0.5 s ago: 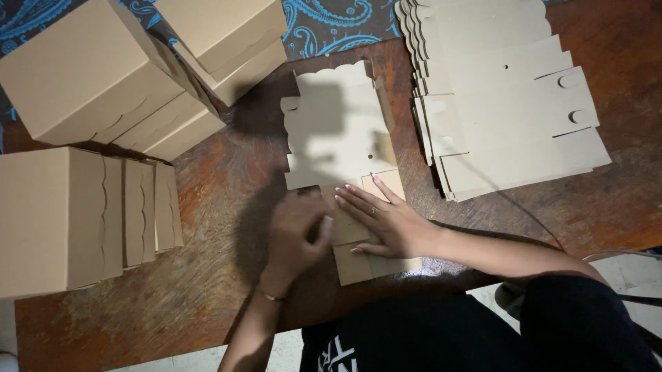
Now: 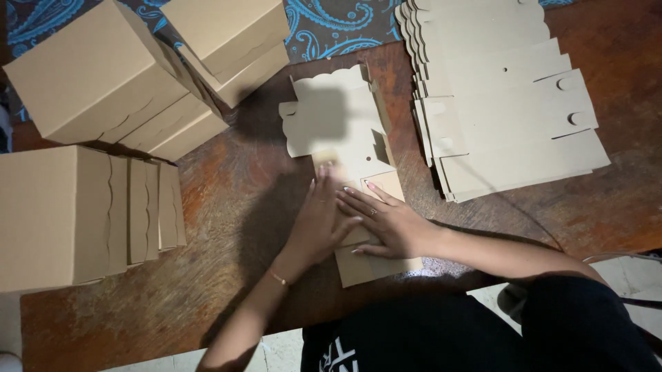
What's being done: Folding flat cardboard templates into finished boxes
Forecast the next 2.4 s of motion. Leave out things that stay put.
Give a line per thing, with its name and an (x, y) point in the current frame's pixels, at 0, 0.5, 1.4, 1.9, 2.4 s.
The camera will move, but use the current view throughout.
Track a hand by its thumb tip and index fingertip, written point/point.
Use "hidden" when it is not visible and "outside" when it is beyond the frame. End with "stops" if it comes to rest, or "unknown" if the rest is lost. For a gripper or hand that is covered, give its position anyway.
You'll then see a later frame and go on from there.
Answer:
left hand: (362, 220)/(333, 170) (375, 217)/(346, 147) (343, 159)/(329, 126) (339, 119)/(311, 91) (350, 130)/(305, 96)

